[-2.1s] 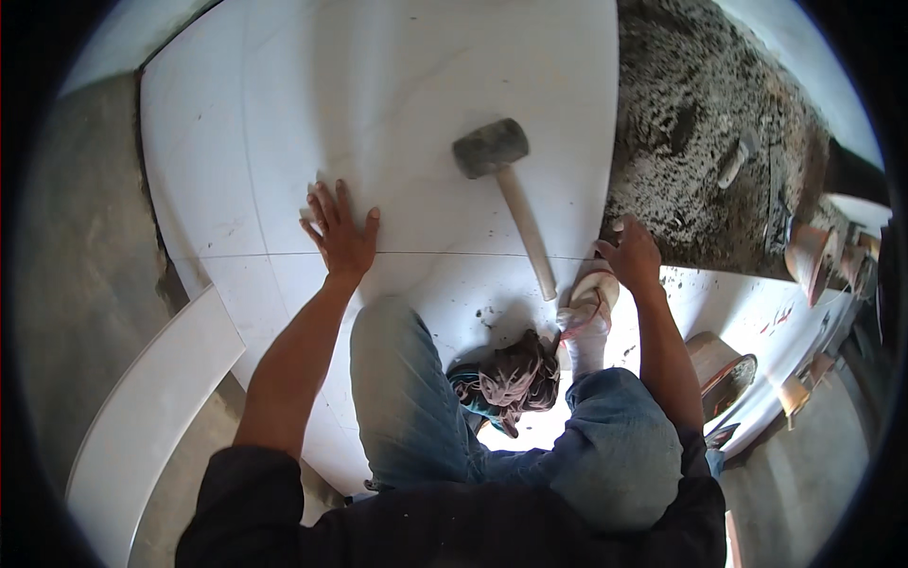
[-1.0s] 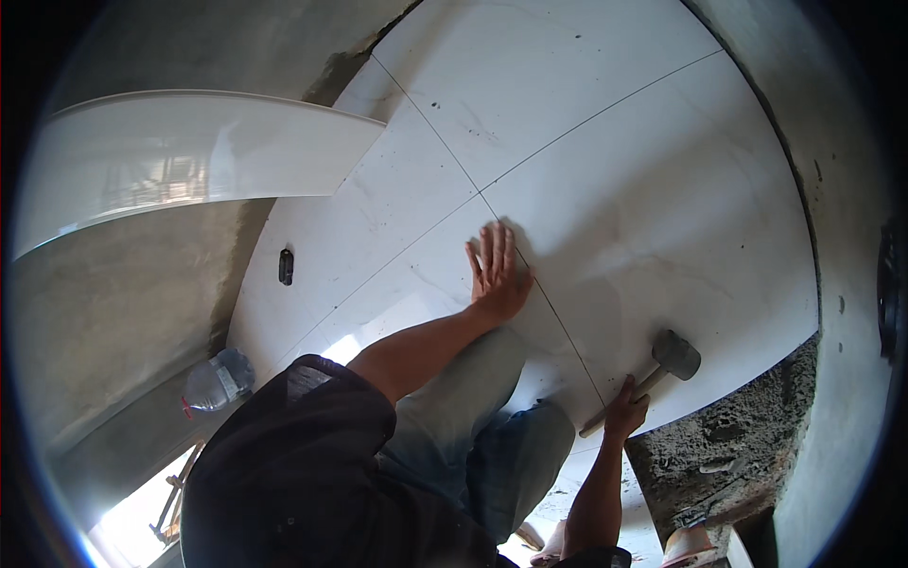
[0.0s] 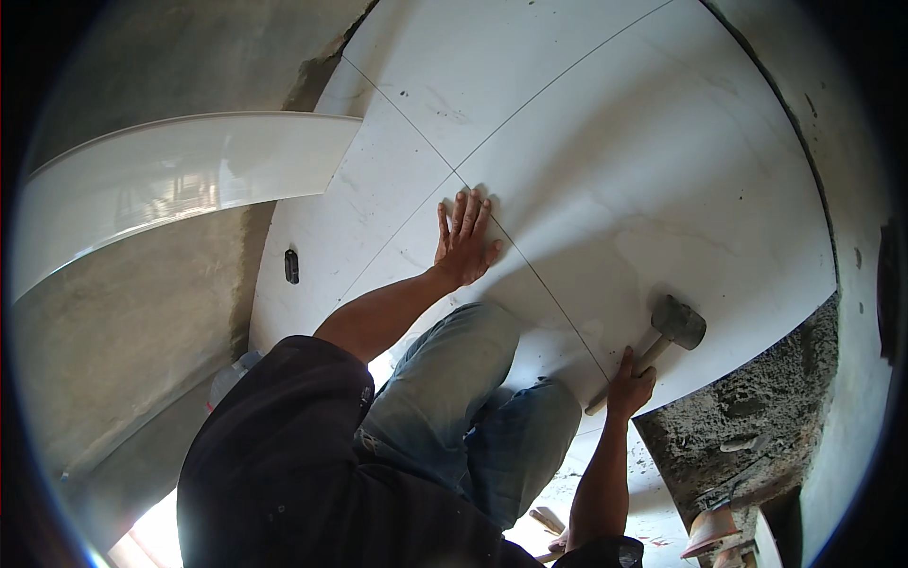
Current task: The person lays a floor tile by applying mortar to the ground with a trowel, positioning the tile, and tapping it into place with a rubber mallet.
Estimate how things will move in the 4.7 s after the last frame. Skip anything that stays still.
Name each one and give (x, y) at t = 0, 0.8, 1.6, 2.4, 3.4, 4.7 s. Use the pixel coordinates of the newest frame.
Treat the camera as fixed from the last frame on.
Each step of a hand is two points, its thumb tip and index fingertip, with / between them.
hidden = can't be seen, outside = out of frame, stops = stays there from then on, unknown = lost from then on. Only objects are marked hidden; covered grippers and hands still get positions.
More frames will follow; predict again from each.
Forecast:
rubber mallet with wooden handle: (658, 346) (656, 341) (672, 369) (669, 281) (667, 310) (729, 284)
left hand: (498, 243)/(486, 201) (540, 152)/(499, 121) (683, 215)/(682, 164) (707, 233)/(707, 183) (713, 207)/(736, 195) (674, 151)/(691, 129)
right hand: (629, 349)/(639, 367) (626, 348)/(636, 368) (629, 408)/(617, 413) (662, 353)/(657, 361) (647, 373)/(645, 377) (666, 357)/(657, 358)

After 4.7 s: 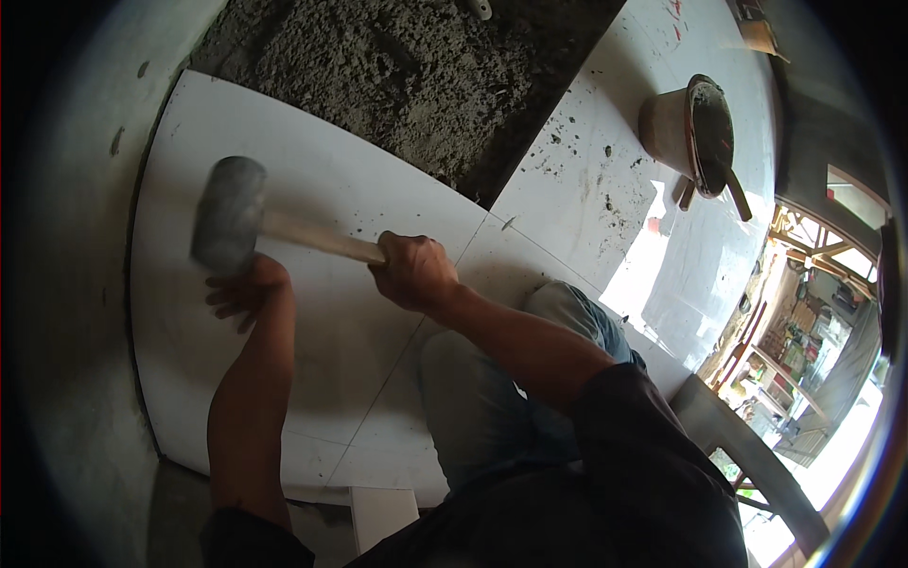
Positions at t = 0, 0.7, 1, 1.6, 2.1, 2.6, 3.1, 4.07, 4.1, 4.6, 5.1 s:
rubber mallet with wooden handle: (272, 226) (287, 198) (265, 261) (294, 214) (258, 206) (228, 247) (303, 278) (311, 253) (314, 232) (267, 246) (276, 238)
left hand: (240, 288)/(212, 304) (242, 250)/(217, 281) (235, 262)/(208, 296) (238, 254)/(213, 283) (240, 275)/(213, 298) (239, 261)/(213, 293) (242, 250)/(215, 289) (240, 253)/(221, 279) (240, 252)/(220, 279) (245, 246)/(216, 277) (238, 252)/(213, 281)
right hand: (376, 258)/(388, 257) (387, 245)/(401, 245) (362, 259)/(375, 252) (404, 249)/(410, 244) (367, 237)/(383, 237) (329, 263)/(344, 255) (362, 275)/(371, 271) (385, 283)/(397, 277) (391, 276)/(404, 271) (376, 265)/(388, 264) (378, 271)/(388, 271)

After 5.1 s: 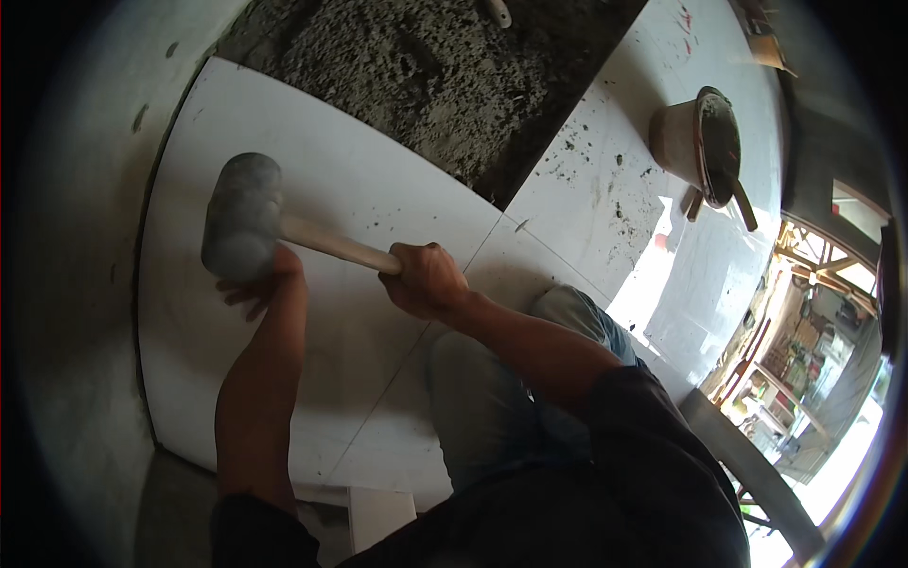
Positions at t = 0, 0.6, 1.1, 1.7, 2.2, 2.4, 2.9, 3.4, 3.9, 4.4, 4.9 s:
rubber mallet with wooden handle: (289, 229) (330, 258) (306, 263) (344, 292) (345, 280) (330, 286) (354, 211) (524, 118) (593, 144) (602, 136) (604, 125)
left hand: (249, 245)/(223, 273) (363, 254)/(327, 259) (353, 294)/(323, 290) (338, 313)/(312, 297) (348, 321)/(321, 298) (339, 327)/(319, 311) (354, 262)/(325, 250) (392, 242)/(360, 230) (468, 241)/(462, 204) (455, 290)/(447, 260) (368, 406)/(355, 428)
right hand: (390, 266)/(399, 267) (450, 280)/(449, 269) (447, 273)/(450, 266) (440, 273)/(438, 263) (434, 265)/(429, 256) (424, 273)/(420, 261) (446, 254)/(446, 252) (551, 194)/(552, 211) (592, 197)/(597, 216) (595, 203)/(608, 201) (602, 177)/(611, 196)

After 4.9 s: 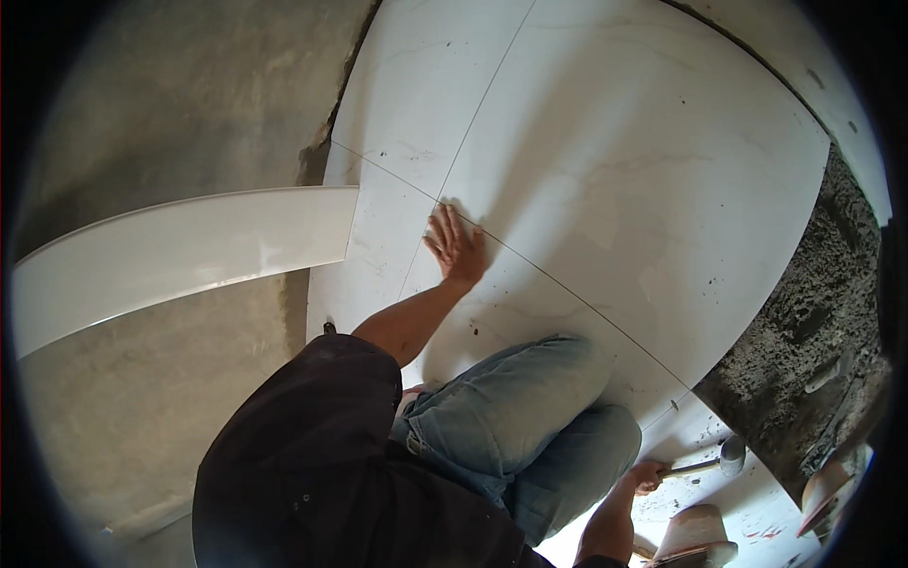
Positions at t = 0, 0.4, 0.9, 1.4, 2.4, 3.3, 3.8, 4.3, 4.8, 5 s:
rubber mallet with wooden handle: (712, 464) (711, 456) (738, 352) (658, 303) (667, 211) (675, 207) (679, 160) (568, 84) (631, 117) (647, 124)
left hand: (477, 227)/(447, 208) (496, 237)/(461, 215) (552, 238)/(518, 206) unknown
right hand: (672, 463)/(650, 470) (671, 456)/(649, 466) (684, 391)/(672, 408) (651, 313)/(657, 331) (682, 280)/(688, 293) (680, 230)/(687, 241) (697, 218)/(706, 240) (560, 112)/(598, 124) (632, 141)/(644, 171) (636, 154)/(650, 182)

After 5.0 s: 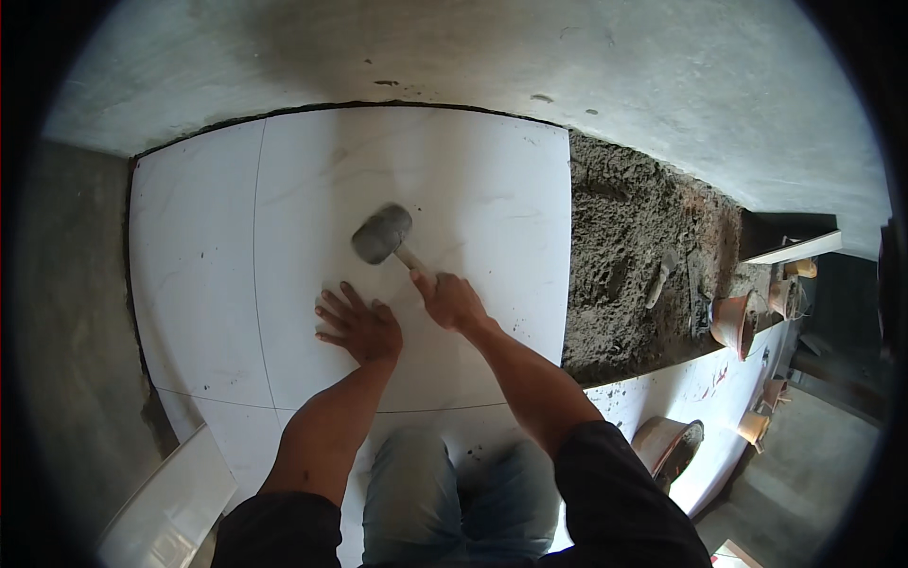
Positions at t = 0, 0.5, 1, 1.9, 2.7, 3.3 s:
rubber mallet with wooden handle: (400, 253) (389, 256) (410, 251) (488, 232) (522, 190) (473, 237)
left hand: (375, 304)/(340, 286) (370, 301)/(337, 284) (383, 299)/(356, 274) (397, 294)/(369, 270) (403, 272)/(382, 239) (332, 152)/(290, 144)
right hand: (405, 290)/(425, 297) (405, 276)/(428, 289) (423, 289)/(434, 289) (498, 255)/(491, 268) (492, 255)/(495, 282) (493, 267)/(499, 293)

